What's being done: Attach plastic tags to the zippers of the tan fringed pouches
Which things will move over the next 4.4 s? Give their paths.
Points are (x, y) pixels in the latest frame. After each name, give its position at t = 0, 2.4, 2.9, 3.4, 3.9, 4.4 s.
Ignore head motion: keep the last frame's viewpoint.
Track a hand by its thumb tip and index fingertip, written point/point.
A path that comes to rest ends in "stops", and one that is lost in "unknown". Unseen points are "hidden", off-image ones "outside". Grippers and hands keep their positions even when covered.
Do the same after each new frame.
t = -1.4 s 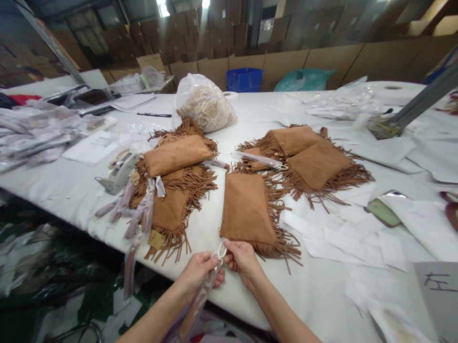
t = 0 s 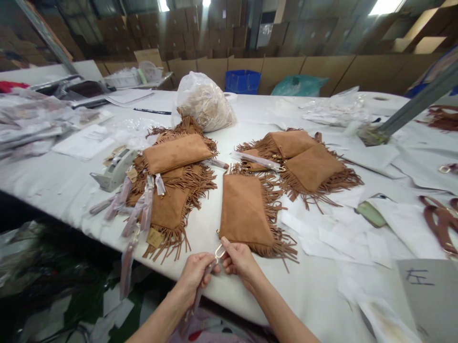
plastic-wrapped wrist strap with clasp: (200, 291) hidden hidden (216, 260) stops
right hand: (220, 238)/(221, 256) outside outside (280, 308)/(276, 313) (220, 259)/(222, 272) (219, 259)/(223, 276)

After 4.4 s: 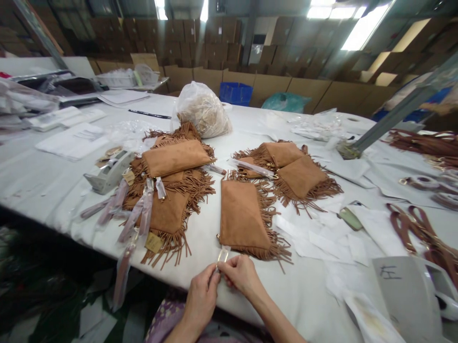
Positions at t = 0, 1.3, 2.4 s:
left hand: (219, 271)/(223, 267) (219, 267)/(222, 270) (227, 263)/(223, 267)
right hand: (221, 262)/(225, 279) (220, 263)/(224, 275) (230, 273)/(223, 271)

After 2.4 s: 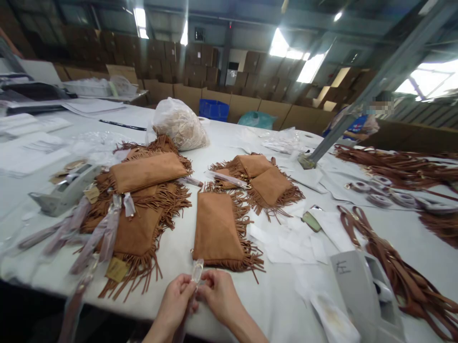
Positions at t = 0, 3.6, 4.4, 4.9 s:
tan fringed pouch: (218, 228) (218, 228) (224, 227) (218, 237)
plastic-wrapped wrist strap with clasp: (193, 288) (188, 318) (238, 323) (226, 324)
left hand: (199, 279)/(196, 284) (201, 328)/(200, 325) (213, 256)/(212, 253) (195, 274)/(194, 277)
right hand: (202, 289)/(196, 288) (256, 281)/(253, 272) (233, 273)/(238, 249) (222, 288)/(222, 274)

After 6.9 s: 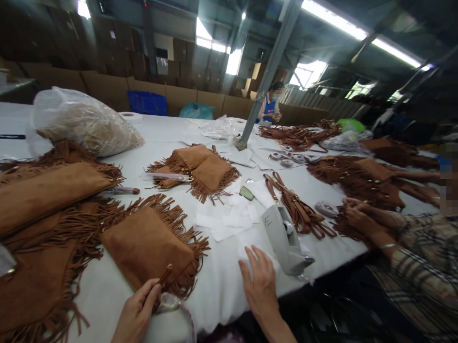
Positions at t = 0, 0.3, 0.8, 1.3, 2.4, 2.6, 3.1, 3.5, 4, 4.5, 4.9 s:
small translucent white wrapper: hidden hidden hidden hidden hidden (249, 205) (235, 208) (187, 240) (172, 248) (166, 255) (163, 263)
left hand: (162, 285)/(165, 283) (161, 287)/(163, 284) (159, 287)/(161, 284) (160, 287)/(162, 287) (156, 280)/(159, 286) (157, 280)/(159, 288) (157, 280)/(160, 287) (158, 278)/(163, 285) (156, 280)/(164, 282) (154, 280)/(161, 285) (152, 282)/(152, 283)
right hand: (240, 260)/(242, 248) (256, 267)/(258, 257) (256, 219)/(260, 226) (253, 205)/(255, 203) (242, 208)/(242, 214) (246, 206)/(245, 208) (231, 212)/(231, 212) (184, 238)/(186, 242) (169, 246)/(172, 246) (162, 260)/(159, 260) (153, 279)/(156, 269)

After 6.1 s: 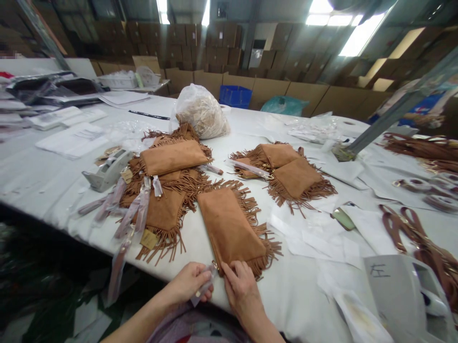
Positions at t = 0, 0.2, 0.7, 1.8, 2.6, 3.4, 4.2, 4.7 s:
small translucent white wrapper: (203, 286) (207, 275) (203, 288) (207, 271) (199, 278) (202, 274) (201, 274) hidden
left hand: (215, 269)/(212, 279) (215, 263)/(211, 274) (215, 278)/(213, 285) (207, 269)/(216, 255) (206, 271)/(199, 280) (203, 278)/(195, 285) (206, 280)/(197, 287) (207, 265)/(202, 281)
right hand: (230, 274)/(221, 263) (232, 274)/(221, 266) (223, 285)/(216, 269) (213, 275)/(210, 272) (210, 277)/(210, 283) (211, 276)/(210, 280) (212, 273)/(200, 269) (216, 290)/(200, 274)

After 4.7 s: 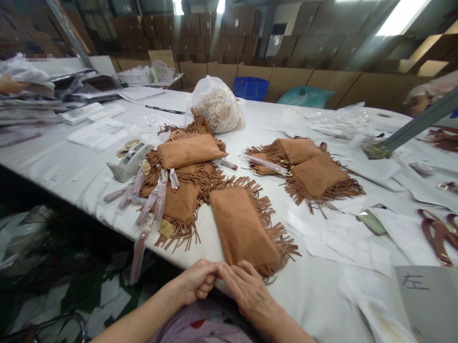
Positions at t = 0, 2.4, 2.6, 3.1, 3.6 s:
left hand: (223, 259)/(217, 274) (224, 276)/(220, 288) (223, 280)/(224, 289) (222, 280)/(225, 285) (218, 265)/(217, 281)
right hand: (233, 284)/(217, 267) (272, 305)/(270, 323) (231, 276)/(232, 292) (224, 275)/(229, 292) (220, 262)/(225, 286)

